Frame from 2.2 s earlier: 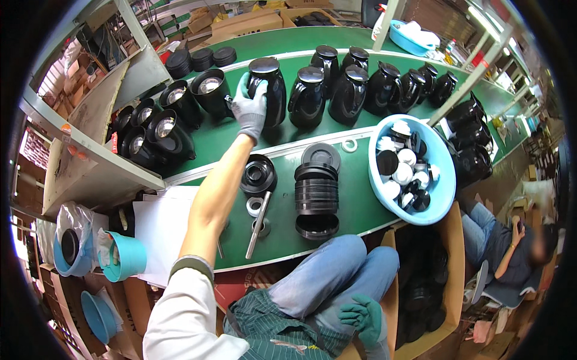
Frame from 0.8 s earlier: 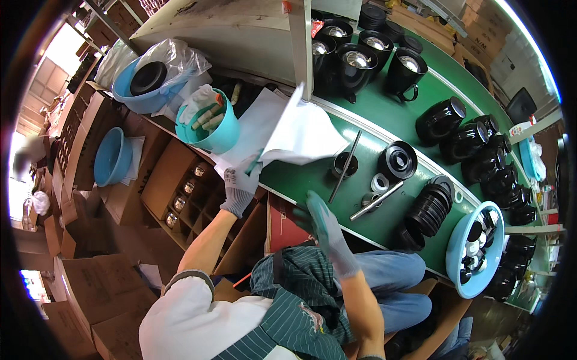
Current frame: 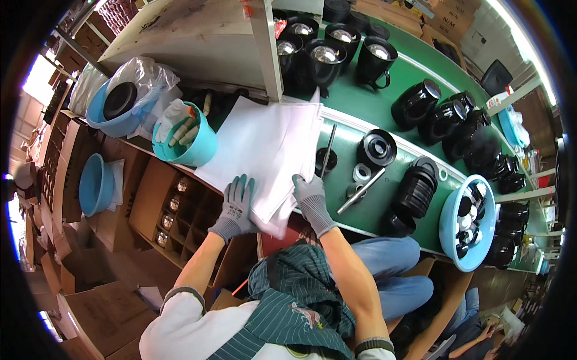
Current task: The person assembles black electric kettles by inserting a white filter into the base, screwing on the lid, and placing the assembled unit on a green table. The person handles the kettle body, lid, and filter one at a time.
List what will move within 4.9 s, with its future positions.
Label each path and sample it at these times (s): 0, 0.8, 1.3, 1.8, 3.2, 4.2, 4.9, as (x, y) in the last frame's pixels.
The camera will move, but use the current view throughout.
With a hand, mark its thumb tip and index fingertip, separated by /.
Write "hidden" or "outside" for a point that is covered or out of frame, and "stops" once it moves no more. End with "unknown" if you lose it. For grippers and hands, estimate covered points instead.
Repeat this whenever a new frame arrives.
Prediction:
stack of white paper sheets: (269, 157) (330, 159) (464, 301) (483, 332) (496, 312) (503, 278) (503, 278)
black kettle body with silver liner: (375, 61) (375, 61) (375, 61) (375, 61) (405, 74) (415, 279) (332, 243)
left hand: (260, 213)/(250, 178) (283, 230)/(293, 219) (360, 262)/(378, 256) (347, 228)/(364, 212) (387, 74)/(395, 62) (354, 219)/(365, 194) (326, 211)/(337, 217)
right hand: (296, 176)/(296, 175) (343, 202)/(342, 192) (436, 321)/(441, 311) (458, 316)/(463, 318) (479, 316)/(489, 322) (394, 321)/(416, 315) (438, 206)/(440, 205)

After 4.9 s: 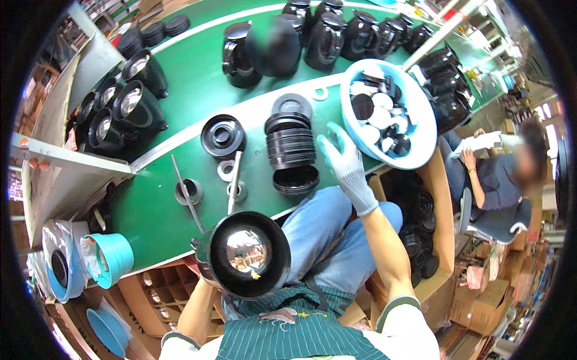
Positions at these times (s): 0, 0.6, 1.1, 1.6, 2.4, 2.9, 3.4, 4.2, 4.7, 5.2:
black kettle body with silver liner: (247, 255) (218, 256) (225, 231) (254, 261) (280, 259) (266, 283) (279, 269) (293, 297) (277, 283) (289, 257)
round black base cap: hidden (216, 135) (239, 221) (307, 267) (342, 255) (309, 306) (350, 256) (364, 310) (341, 320) (345, 229)
left hand: (216, 236)/(236, 229) (218, 260)/(217, 240) (243, 246)/(242, 218) (233, 237)/(248, 225) (241, 232)/(244, 218) (236, 233)/(262, 224) (235, 250)/(231, 226) (254, 254)/(261, 231) (254, 254)/(271, 235) (237, 250)/(246, 237)
right hand: (319, 139)/(329, 131) (210, 155)/(206, 110) (252, 277)/(268, 186) (310, 307)/(301, 239) (337, 272)/(350, 213) (301, 340)/(294, 312) (368, 256)/(342, 201) (348, 331)/(381, 270) (336, 357)/(329, 306) (361, 206)/(334, 181)

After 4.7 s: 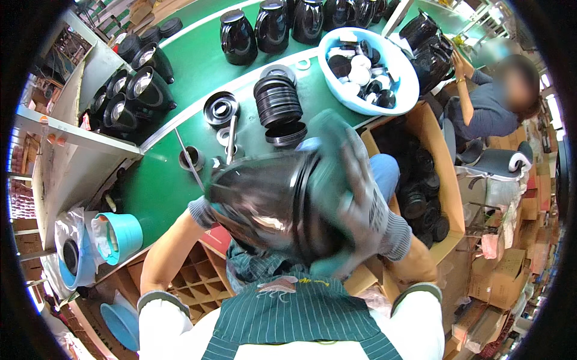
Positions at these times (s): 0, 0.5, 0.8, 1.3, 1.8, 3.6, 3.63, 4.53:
black kettle body with silver liner: (263, 202) (273, 173) (268, 180) (286, 182) (280, 189) (348, 192) (356, 190) (321, 217)
round black base cap: (317, 207) (328, 155) (333, 170) (351, 174) (356, 186) hidden hidden (325, 205)
left hand: (251, 201)/(266, 184) (226, 172)/(233, 156) (228, 169)/(232, 151) (254, 181)/(258, 160) (246, 186)/(246, 160) (335, 210)/(351, 141) (337, 215)/(355, 144) (270, 202)/(274, 189)
right hand: (323, 268)/(301, 187) (335, 125)/(312, 115) (344, 155)/(327, 128) (345, 168)/(335, 131) (348, 166)/(321, 150) (391, 192)/(372, 171) (387, 188)/(371, 169) (340, 225)/(344, 183)

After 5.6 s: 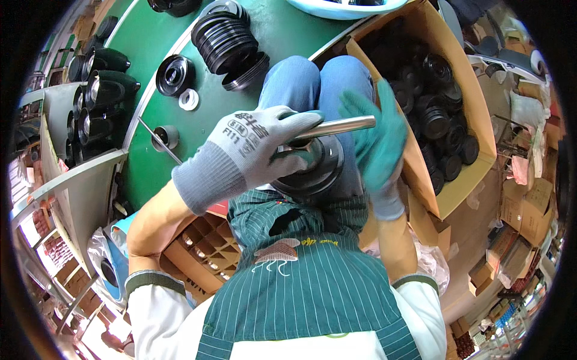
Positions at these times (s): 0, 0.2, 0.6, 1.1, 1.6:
shiny metal T-handle wrench: (311, 135) (311, 134) (316, 144) (272, 159) (285, 161)
left hand: (295, 160)/(316, 114) (308, 166)/(301, 118) (321, 157)/(304, 114) (310, 98)/(325, 93) (362, 112)/(366, 112)
right hand: (377, 125)/(361, 89) (347, 79)/(313, 68) (339, 99)/(318, 95) (338, 226)/(356, 209) (325, 254)/(318, 246)

